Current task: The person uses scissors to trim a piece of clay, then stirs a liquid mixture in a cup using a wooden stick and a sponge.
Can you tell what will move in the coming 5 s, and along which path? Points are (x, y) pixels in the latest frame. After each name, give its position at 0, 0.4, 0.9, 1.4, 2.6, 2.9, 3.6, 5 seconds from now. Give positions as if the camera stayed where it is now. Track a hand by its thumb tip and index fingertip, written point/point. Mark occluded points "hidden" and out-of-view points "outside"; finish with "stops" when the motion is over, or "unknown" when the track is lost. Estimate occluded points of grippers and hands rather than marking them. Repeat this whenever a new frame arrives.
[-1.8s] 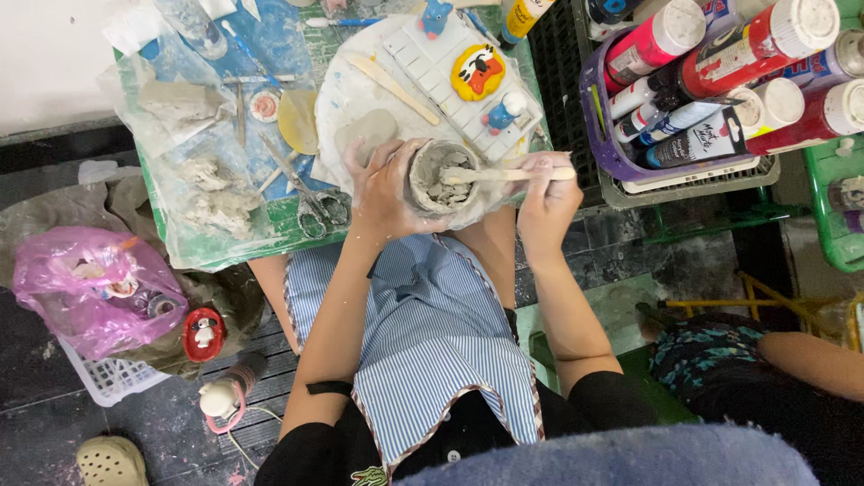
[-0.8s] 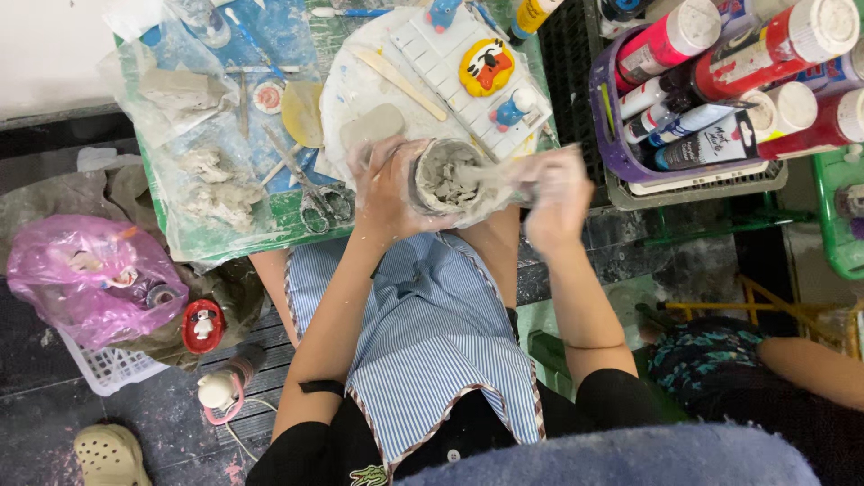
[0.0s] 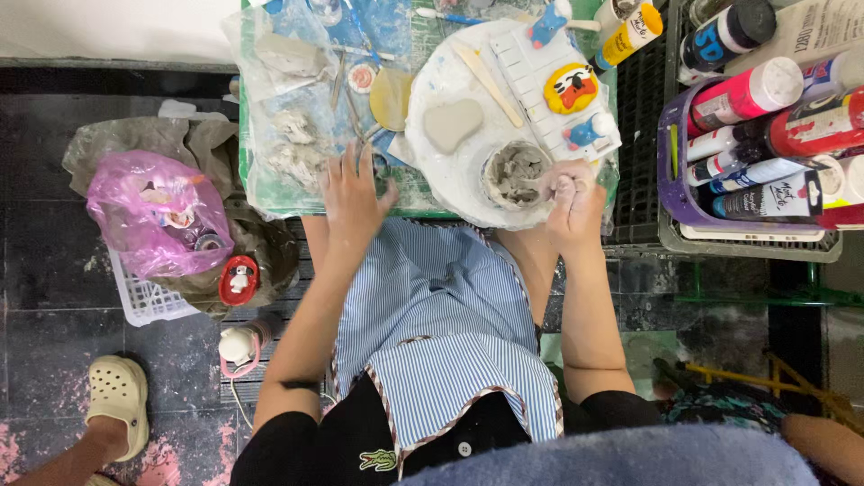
small cup of grey clay slip: (517, 177) (517, 177) (549, 172) (556, 182) (548, 183) (491, 189) (361, 146) (361, 133)
wooden stirring stick: (543, 182) (563, 181) (584, 179) (589, 184) (559, 165) (544, 147) (367, 95) (367, 95)
metal scissors: (362, 142) (353, 62) (346, 71) stops
left hand: (390, 182)/(366, 145) (370, 129)/(365, 91) (537, 233)/(516, 131) (557, 221)/(514, 127) (552, 221)/(520, 142) (503, 228)/(454, 150) (393, 160)/(320, 132) (303, 94)/(289, 69)
right hand: (566, 173)/(558, 177) (591, 177)/(582, 180) (613, 199)/(613, 172) (735, 154)/(681, 190) (653, 144)/(616, 166) (638, 153)/(603, 135) (518, 94)/(520, 75) unknown

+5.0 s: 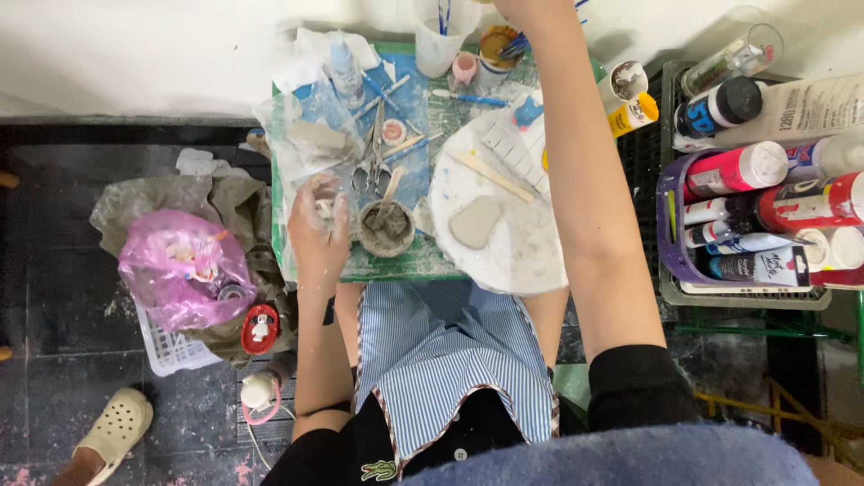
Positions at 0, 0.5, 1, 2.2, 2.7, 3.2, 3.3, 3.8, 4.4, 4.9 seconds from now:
small cup of grey clay slip: (386, 228) (386, 228) (386, 228) (400, 180) (388, 241) (385, 280) stops
round yellow sponge: hidden (440, 21) (445, 5) hidden (399, 202) (398, 238) (397, 238) (395, 235) (393, 241) (392, 246)
left hand: (340, 199)/(328, 177) (361, 185)/(348, 163) (370, 198)/(353, 172) (424, 208)/(363, 158) (411, 260)/(356, 216) (407, 300)/(330, 260) (405, 307)/(326, 260) (395, 312)/(329, 259) (397, 311)/(332, 256) (401, 302)/(337, 255)

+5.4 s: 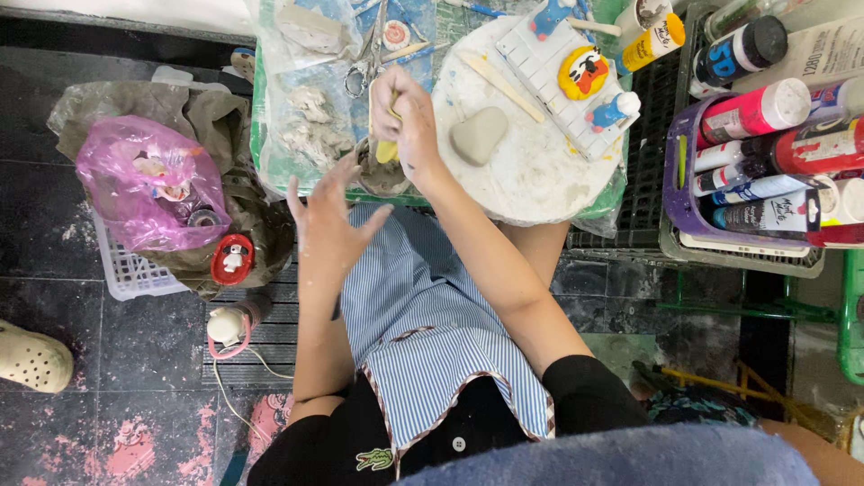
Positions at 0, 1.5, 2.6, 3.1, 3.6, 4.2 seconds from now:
small cup of grey clay slip: (382, 167) (361, 160) (400, 159) (400, 159) (391, 161) (391, 149)
wooden stirring stick: (373, 124) (373, 124) (373, 124) (373, 124) (369, 79) (404, 95)
round yellow sponge: (387, 140) hidden outside outside (428, 8) (428, 8)
left hand: (390, 210)/(348, 158) (370, 164)/(364, 145) (380, 172)/(362, 132) (413, 212)/(359, 141) (426, 186)/(363, 138) (420, 185)/(353, 139)
right hand: (392, 99)/(389, 104) (358, 109)/(362, 141) outside (425, 19)/(439, 5) (403, 136)/(396, 132) (447, 133)/(440, 124)

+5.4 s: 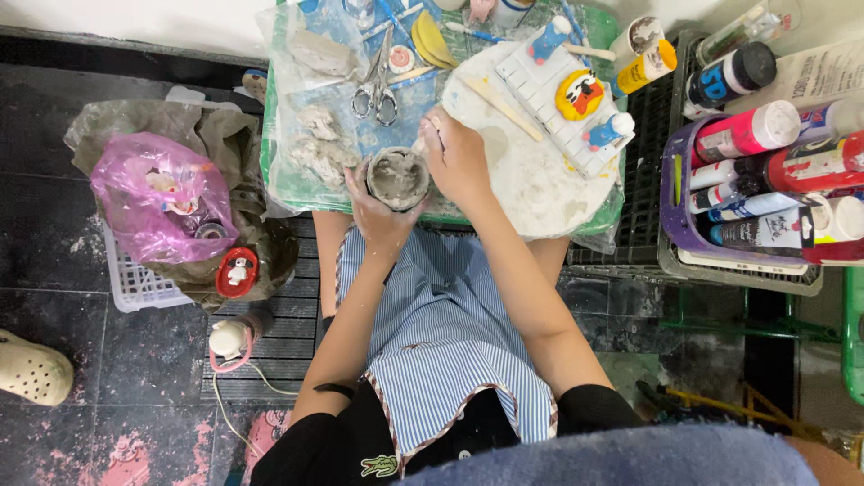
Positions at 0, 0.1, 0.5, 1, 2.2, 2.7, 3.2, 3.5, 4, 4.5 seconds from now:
wooden stirring stick: (416, 151) (415, 151) (402, 188) (408, 189) (445, 192) (434, 193) (434, 183) (435, 169) (434, 177) (409, 177)
right hand: (425, 127)/(425, 128) (418, 127)/(419, 127) (406, 206)/(408, 194) (427, 228)/(426, 220) (481, 212)/(476, 205) (468, 211)/(462, 204) (475, 189)/(468, 184) (468, 175)/(463, 172) (472, 174)/(465, 172) (429, 180)/(428, 173)

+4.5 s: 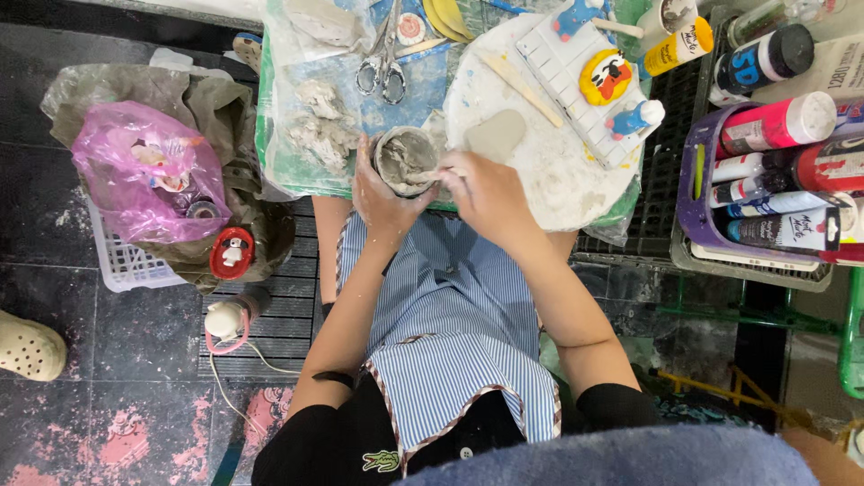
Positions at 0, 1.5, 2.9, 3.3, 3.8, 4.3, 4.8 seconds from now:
wooden stirring stick: (429, 175) (461, 148) (426, 141) (442, 144) (408, 150) (421, 137) (422, 131)
right hand: (444, 173)/(443, 165) (463, 154)/(457, 151) (428, 133)/(423, 128) (448, 147)/(443, 142) (414, 145)/(412, 145) (434, 125)/(430, 126) (431, 116)/(429, 119)

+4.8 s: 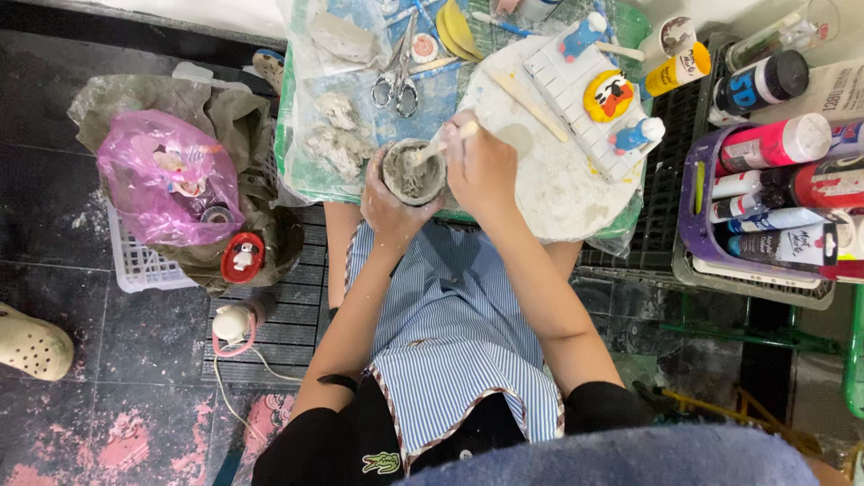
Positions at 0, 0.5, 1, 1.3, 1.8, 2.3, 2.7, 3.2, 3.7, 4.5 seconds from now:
wooden stirring stick: (440, 144) (443, 141) (444, 145) (429, 152) (414, 184) (439, 166) (422, 151) (434, 165) (431, 178) (439, 152)
right hand: (449, 131)/(447, 133) (450, 130)/(449, 131) (449, 139)/(447, 137) (430, 144)/(434, 143) (420, 202)/(425, 194) (447, 175)/(445, 166) (424, 150)/(421, 148) (436, 169)/(429, 166) (428, 180)/(426, 175) (436, 153)/(436, 150)

